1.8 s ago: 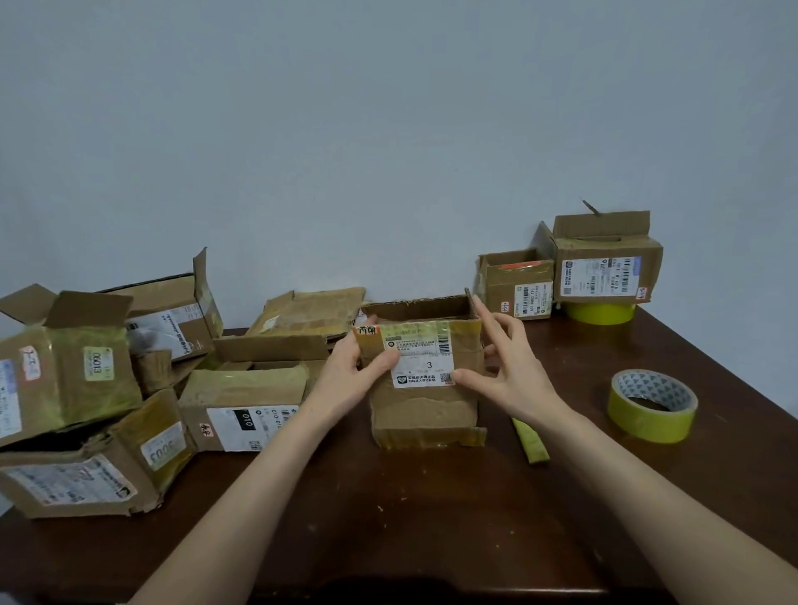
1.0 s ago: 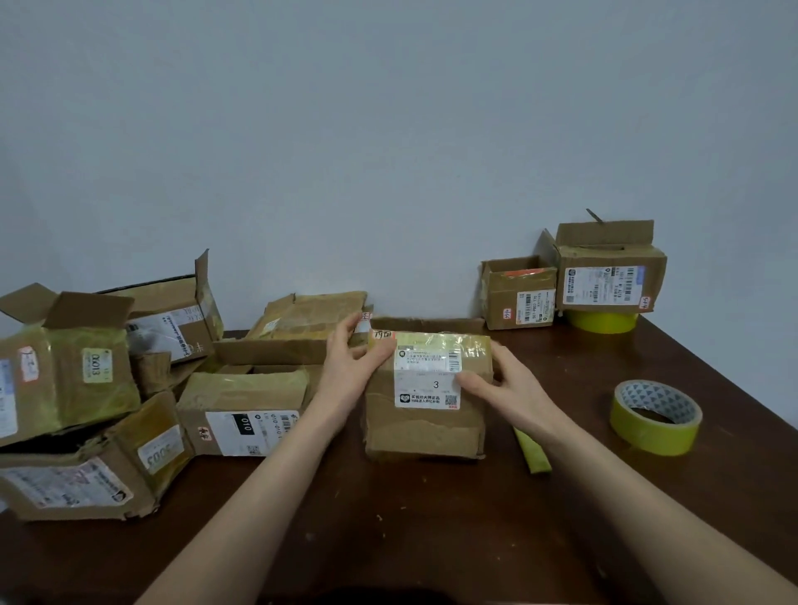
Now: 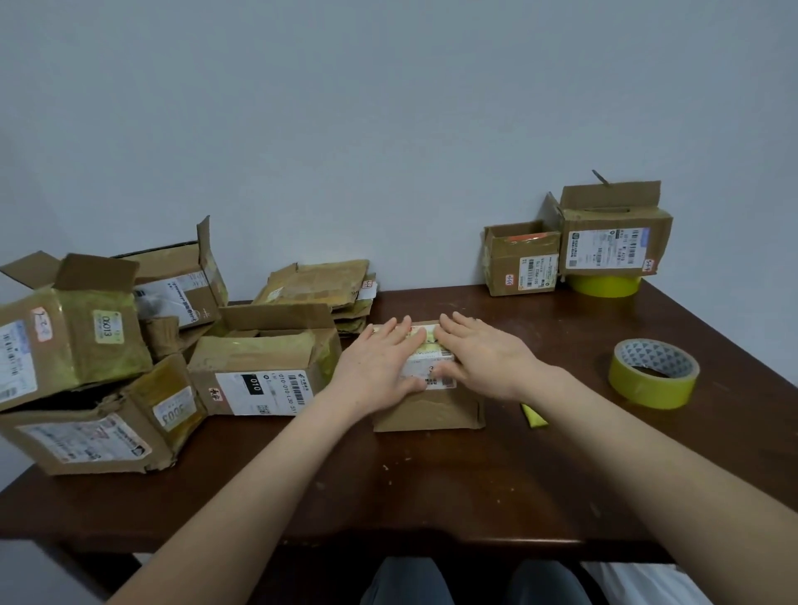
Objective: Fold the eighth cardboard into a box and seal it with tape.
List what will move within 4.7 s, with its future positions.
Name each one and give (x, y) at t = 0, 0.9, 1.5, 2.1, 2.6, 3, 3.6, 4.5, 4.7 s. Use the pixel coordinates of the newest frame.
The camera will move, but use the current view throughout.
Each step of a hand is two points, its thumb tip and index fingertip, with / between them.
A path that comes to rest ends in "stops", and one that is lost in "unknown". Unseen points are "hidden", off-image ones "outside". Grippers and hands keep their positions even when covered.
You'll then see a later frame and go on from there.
small cardboard box with white shipping label: (428, 380) (462, 381) (452, 377) (452, 377) (452, 377) (452, 377) (470, 380) (446, 361) (439, 351)
roll of yellowish packing tape: (653, 373) (662, 377) (460, 310) (449, 308) (474, 313) (477, 316) (533, 314) (545, 354) (538, 341)
left hand: (428, 373)/(426, 316) (445, 373)/(451, 322) (410, 280)/(424, 296) (384, 301)/(387, 321) (379, 345)/(386, 362) (419, 305)/(398, 279) (464, 376)/(446, 306) (512, 357)/(498, 302) (497, 351)/(493, 300)
right hand: (429, 362)/(431, 319) (667, 390)/(648, 375) (444, 266)/(433, 269) (424, 291)/(437, 270) (430, 292)/(436, 279) (430, 295)/(435, 275) (498, 282)/(497, 266) (526, 338)/(526, 310) (526, 307)/(522, 299)

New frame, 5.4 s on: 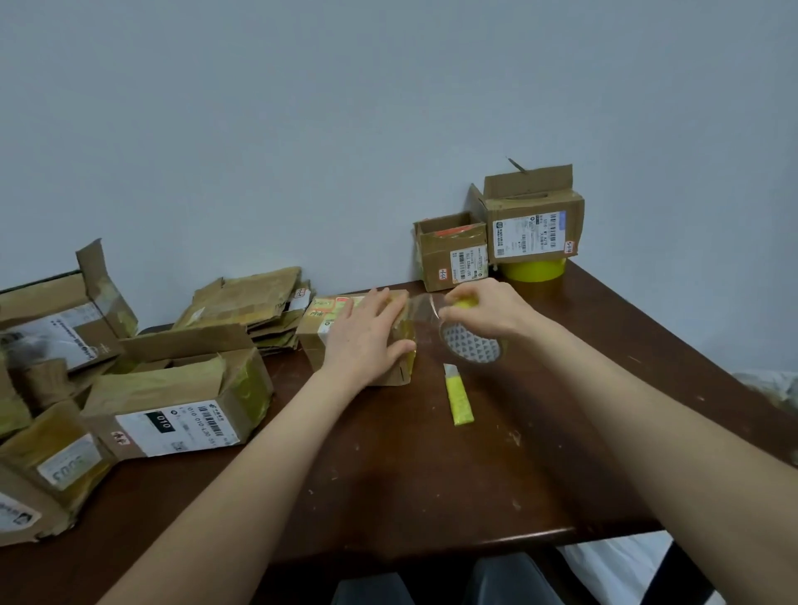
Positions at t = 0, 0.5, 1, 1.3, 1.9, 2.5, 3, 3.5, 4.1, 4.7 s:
small cardboard box with white shipping label: (358, 339) (359, 337) (359, 337) (359, 337) (359, 337) (371, 323) (357, 325) (357, 325) (357, 325) (365, 326)
roll of yellowish packing tape: (471, 333) (479, 341) (467, 354) (473, 353) (473, 353) (474, 347) (487, 336) (535, 323) (535, 318) (610, 354)
yellow utility knife: (458, 395) (460, 386) (391, 302) (407, 308) (414, 318) (427, 321) (414, 338) (450, 392) stops
left hand: (412, 338)/(405, 292) (449, 398)/(439, 390) (391, 297)/(377, 311) (405, 304)/(397, 309) (417, 315)/(409, 306) (423, 311)/(421, 299) (416, 334)/(410, 324) (509, 291)/(496, 268) (521, 281)/(523, 293) (317, 270)/(314, 266)
right hand: (439, 308)/(442, 301) (457, 304)/(453, 308) (439, 315)/(447, 320) (448, 315)/(444, 320) (450, 307)/(452, 317) (454, 302)/(448, 310) (478, 287)/(478, 300) (527, 278)/(527, 287) (526, 299)/(540, 272) (407, 281)/(414, 262)

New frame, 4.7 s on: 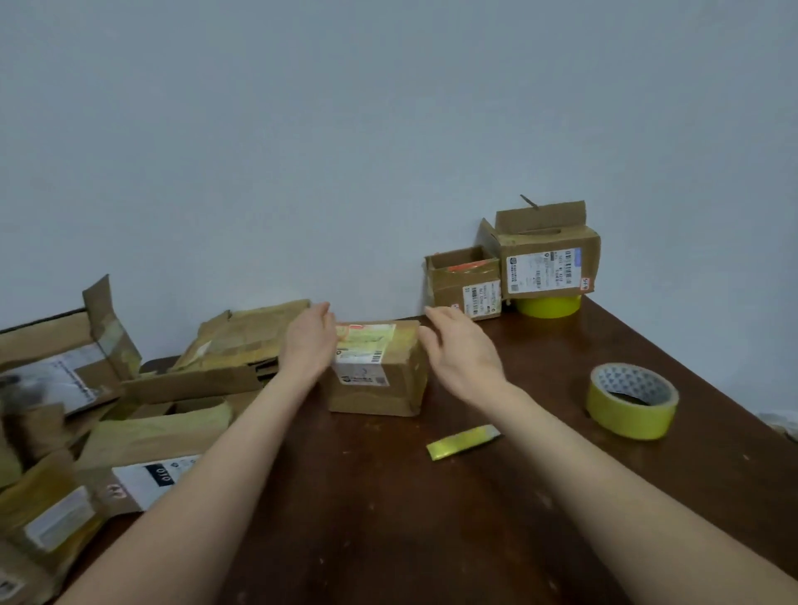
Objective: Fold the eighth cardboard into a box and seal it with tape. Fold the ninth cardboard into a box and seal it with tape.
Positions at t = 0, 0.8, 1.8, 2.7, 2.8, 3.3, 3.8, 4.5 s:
small cardboard box with white shipping label: (377, 368) (397, 306) (550, 302) stops
cardboard box with amber-taped flaps: (239, 336) (239, 336) (239, 336) (274, 261) (286, 278) (349, 392) (346, 405) (347, 398)
left hand: (327, 309)/(324, 304) (356, 285)/(344, 298) (405, 297)/(419, 285) (213, 261)/(140, 246) (244, 260)/(161, 247) (323, 403)/(277, 350) (320, 389)/(283, 342) (317, 374)/(302, 322)
right hand: (421, 324)/(428, 303) (417, 306)/(444, 282) (426, 326)/(427, 314) (322, 307)/(322, 287) (342, 321)/(337, 297) (376, 443)/(399, 359) (375, 384)/(392, 305) (387, 382)/(396, 302)

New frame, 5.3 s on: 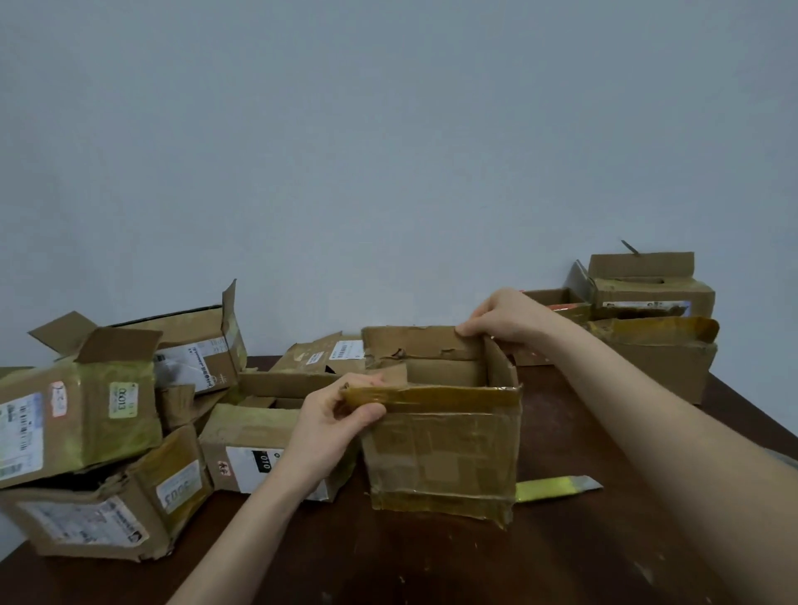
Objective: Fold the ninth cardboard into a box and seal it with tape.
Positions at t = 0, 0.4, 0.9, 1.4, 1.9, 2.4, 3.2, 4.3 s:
cardboard box with amber-taped flaps: (439, 424) (436, 432) (445, 440) (465, 436) (450, 411) (474, 438) (462, 456) (470, 460)
left hand: (382, 404)/(387, 391) (381, 376)/(389, 380) (405, 366)/(405, 341) (432, 353)/(417, 339) (394, 383)/(419, 411) (411, 439)/(406, 455) (463, 422)/(431, 368) (476, 421)/(481, 378)
right hand: (454, 328)/(465, 337) (488, 330)/(473, 340) (461, 384)/(467, 357) (481, 398)/(488, 364) (482, 369)/(484, 342) (498, 404)/(499, 369) (474, 424)/(479, 375) (681, 485)/(692, 447)

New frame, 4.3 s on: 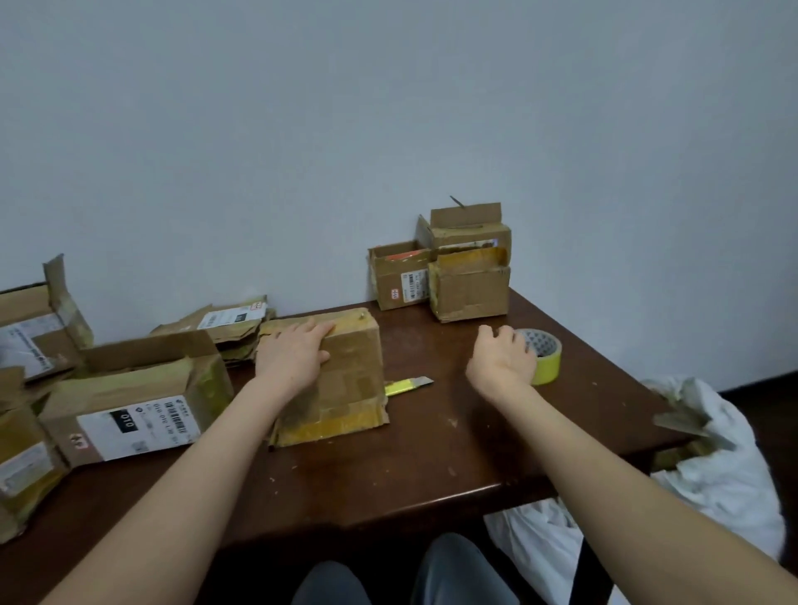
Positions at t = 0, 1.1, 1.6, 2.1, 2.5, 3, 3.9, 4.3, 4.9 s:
cardboard box with amber-taped flaps: (327, 377) (320, 379) (320, 379) (320, 379) (320, 379) (320, 379) (321, 395) stops
roll of yellowish packing tape: (535, 355) (336, 292) (313, 293) (340, 292) (332, 305) (326, 308) (338, 313) (335, 319) (334, 322)
left hand: (329, 345)/(332, 311) (287, 309)/(280, 287) (270, 279)/(276, 292) (225, 306)/(233, 318) (248, 313)/(256, 324) (246, 331)/(251, 342) (253, 330)/(257, 339) (245, 308)/(249, 323) (307, 367)/(303, 298)
right hand: (477, 361)/(486, 335) (330, 251)/(327, 273) (296, 290)/(305, 269) (297, 270)/(309, 261) (291, 277)/(310, 271) (307, 283)/(318, 265) (295, 288)/(315, 282) (292, 292)/(315, 280) (289, 297)/(310, 277)

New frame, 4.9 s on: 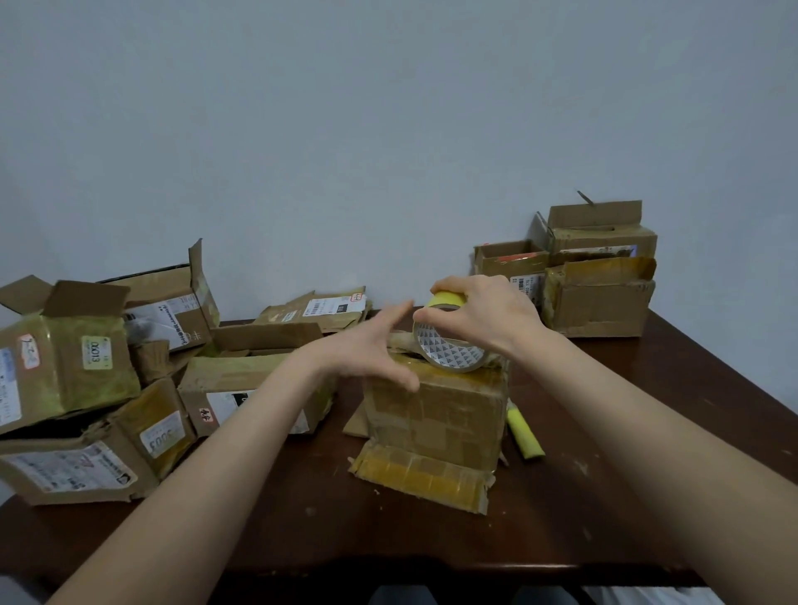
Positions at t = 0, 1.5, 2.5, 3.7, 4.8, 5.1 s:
cardboard box with amber-taped flaps: (433, 420) (441, 405) (442, 393) (428, 384) (430, 372) (430, 372)
roll of yellowish packing tape: (451, 333) (453, 318) (542, 364) (539, 369) (571, 381) (567, 383)
yellow utility knife: (524, 430) (524, 430) (524, 430) (524, 430) (524, 420) (497, 321)
left hand: (422, 381)/(418, 303) (446, 385)/(426, 318) (491, 381)/(470, 323) (492, 365)/(483, 317) (526, 437)/(499, 420) (485, 316)/(470, 331)
right hand: (413, 305)/(431, 282) (444, 292)/(453, 273) (508, 336)/(497, 340) (517, 326)/(530, 349) (534, 337)/(532, 346) (530, 338)/(529, 348)

